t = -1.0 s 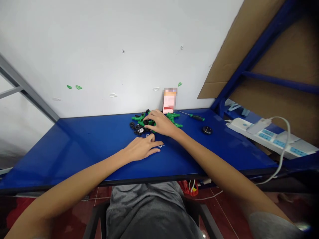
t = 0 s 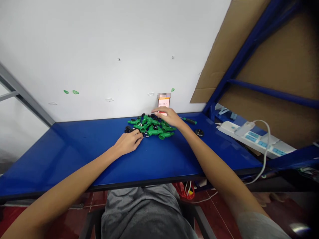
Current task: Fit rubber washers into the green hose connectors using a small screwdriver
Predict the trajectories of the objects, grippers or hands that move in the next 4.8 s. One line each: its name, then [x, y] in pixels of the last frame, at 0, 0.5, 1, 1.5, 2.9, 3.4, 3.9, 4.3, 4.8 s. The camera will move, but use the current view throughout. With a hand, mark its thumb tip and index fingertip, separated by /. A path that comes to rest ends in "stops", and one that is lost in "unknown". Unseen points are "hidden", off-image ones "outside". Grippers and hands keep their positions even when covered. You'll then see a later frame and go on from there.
small screwdriver: [143, 137] [147, 141] [148, 145] [136, 131] [136, 131] [137, 129] [138, 132] [140, 134] [141, 136]
black plastic cap: hidden hidden hidden [144, 115] [139, 114] [132, 108] [114, 129] stops
pile of green hose connectors: [154, 127] [151, 130] [148, 130] [149, 130] [149, 130] [149, 130] [149, 130] [149, 130] [147, 133]
left hand: [141, 139]/[142, 139] [144, 142]/[145, 143] [147, 146]/[147, 147] [136, 132]/[140, 130] [136, 131]/[139, 131] [134, 129]/[138, 129] [136, 132]/[140, 133] [138, 134]/[141, 135] [140, 136]/[143, 137]
right hand: [154, 114]/[151, 114] [147, 126]/[143, 122] [144, 127]/[140, 124] [153, 118]/[148, 116] [139, 112]/[143, 110] [132, 111]/[134, 110] [142, 110]/[140, 111] [140, 118]/[140, 117] [134, 124]/[132, 122]

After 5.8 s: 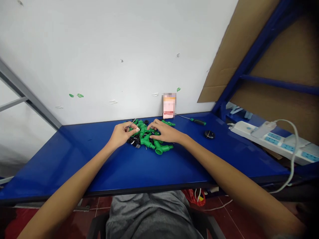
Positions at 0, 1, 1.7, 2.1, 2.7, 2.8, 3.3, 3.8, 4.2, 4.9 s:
small screwdriver: [130, 125] [136, 135] [118, 123] [116, 125] [121, 131] [122, 132] [120, 124] [116, 139] [105, 135] [133, 135]
black round connector insert: hidden hidden [120, 139] [120, 139] [119, 137] [118, 135] hidden hidden hidden [139, 134]
small white washer: [138, 129] [142, 134] [141, 140] [141, 138] [142, 138] [142, 138] [142, 138] [142, 138] [142, 138] [142, 134]
left hand: [138, 130]/[137, 131] [146, 136]/[144, 133] [121, 126]/[119, 128] [117, 136]/[117, 130] [120, 142]/[120, 137] [120, 142]/[121, 138] [122, 136]/[122, 133] [115, 156]/[116, 143] [107, 147]/[102, 143] [141, 136]/[141, 133]
right hand: [150, 137]/[148, 131] [142, 133]/[143, 136] [143, 140]/[143, 141] [143, 139]/[143, 140] [144, 139]/[144, 140] [144, 139]/[144, 140] [143, 138]/[144, 139] [143, 138]/[144, 140] [144, 138]/[144, 139] [141, 134]/[144, 137]

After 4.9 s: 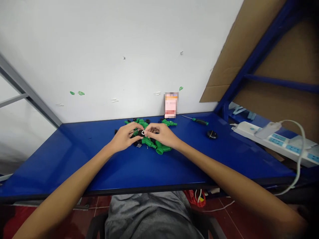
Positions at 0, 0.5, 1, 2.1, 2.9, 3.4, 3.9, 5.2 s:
small screwdriver: [135, 133] [134, 133] [124, 127] [136, 134] [135, 135] hidden hidden hidden
black round connector insert: [141, 133] [141, 132] [125, 129] [142, 133] [140, 133] [141, 134] [143, 132] [139, 134]
small white washer: [144, 133] [143, 132] [145, 141] [145, 132] [143, 133] [143, 133] [144, 132] hidden
left hand: [143, 135]/[142, 132] [143, 134]/[142, 130] [124, 132]/[130, 129] [143, 136]/[144, 131] [145, 136]/[144, 131] [145, 138]/[145, 132] [144, 135]/[143, 130] [144, 133]/[139, 134]
right hand: [143, 133]/[145, 136] [145, 132]/[147, 135] [146, 141]/[146, 141] [143, 132]/[146, 134] [140, 134]/[144, 132] [141, 135]/[145, 133] [141, 137]/[145, 131] [140, 134]/[139, 133]

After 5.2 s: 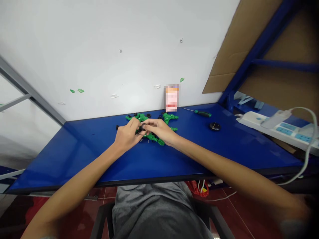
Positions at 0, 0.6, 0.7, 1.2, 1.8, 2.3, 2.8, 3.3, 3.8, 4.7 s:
left hand: [144, 128]/[140, 128] [147, 131]/[146, 125] [146, 132]/[148, 125] [142, 129]/[142, 127] [146, 130]/[146, 126] [142, 126]/[135, 124] [141, 127]/[137, 125] [142, 128]/[140, 131] [146, 130]/[142, 128] [144, 128]/[144, 123]
right hand: [140, 128]/[140, 128] [142, 130]/[141, 129] [143, 131]/[142, 130] [142, 129]/[140, 127] [144, 130]/[140, 129] [142, 129]/[139, 126] [142, 128]/[139, 128] [144, 129]/[143, 134] [142, 130]/[140, 130] [144, 129]/[144, 130]

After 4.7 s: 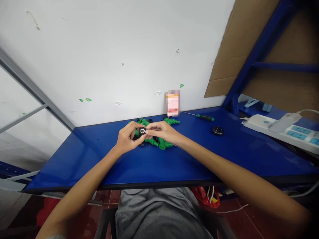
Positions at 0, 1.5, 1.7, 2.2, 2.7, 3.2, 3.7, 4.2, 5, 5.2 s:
small screwdriver: hidden [123, 125] [119, 125] [119, 128] [124, 133] [124, 132] hidden hidden [138, 137] [139, 139]
black round connector insert: [143, 131] [117, 141] [117, 141] [117, 141] hidden hidden hidden hidden hidden hidden
small white washer: [143, 131] [118, 141] [118, 141] [118, 141] hidden hidden hidden hidden hidden hidden
white rubber washer: hidden hidden hidden hidden hidden hidden hidden [136, 141] [143, 130] [144, 131]
left hand: [144, 133]/[144, 128] [119, 131]/[123, 132] [118, 131]/[122, 129] [123, 134]/[123, 131] [127, 138]/[127, 134] [127, 136]/[127, 133] [135, 146]/[136, 141] [132, 142]/[132, 139] [144, 133]/[144, 128] [146, 134]/[146, 129]
right hand: [143, 134]/[144, 135] [142, 145]/[140, 140] [143, 147]/[139, 142] [144, 146]/[141, 142] [144, 146]/[142, 141] [143, 146]/[142, 142] [146, 140]/[143, 140] [138, 142]/[137, 142] [142, 130]/[145, 131] [143, 129]/[147, 131]

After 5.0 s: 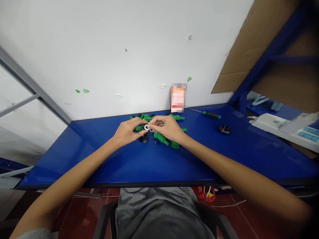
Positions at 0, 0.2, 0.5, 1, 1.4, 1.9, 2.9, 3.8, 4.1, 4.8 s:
small screwdriver: [140, 133] [142, 137] [141, 137] [131, 131] [136, 135] [136, 134] [138, 134] [130, 130] stops
white rubber washer: [147, 127] [148, 128] [146, 128] [150, 137] stops
white rubber washer: hidden hidden hidden hidden [151, 130] [151, 131] [143, 128] stops
left hand: [147, 130]/[147, 125] [150, 131]/[149, 125] [148, 132]/[148, 125] [136, 134]/[138, 130] [140, 137]/[145, 133] [141, 136]/[144, 130] [145, 131]/[143, 125] [136, 133]/[137, 129] [134, 133]/[141, 131] [133, 131]/[139, 129]
right hand: [146, 127]/[148, 128] [146, 126]/[150, 128] [147, 127]/[149, 128] [150, 134]/[149, 136] [152, 129]/[153, 131] [153, 132]/[152, 130] [144, 130]/[146, 129] [147, 126]/[145, 127] [148, 131]/[144, 132] [150, 139]/[145, 139]

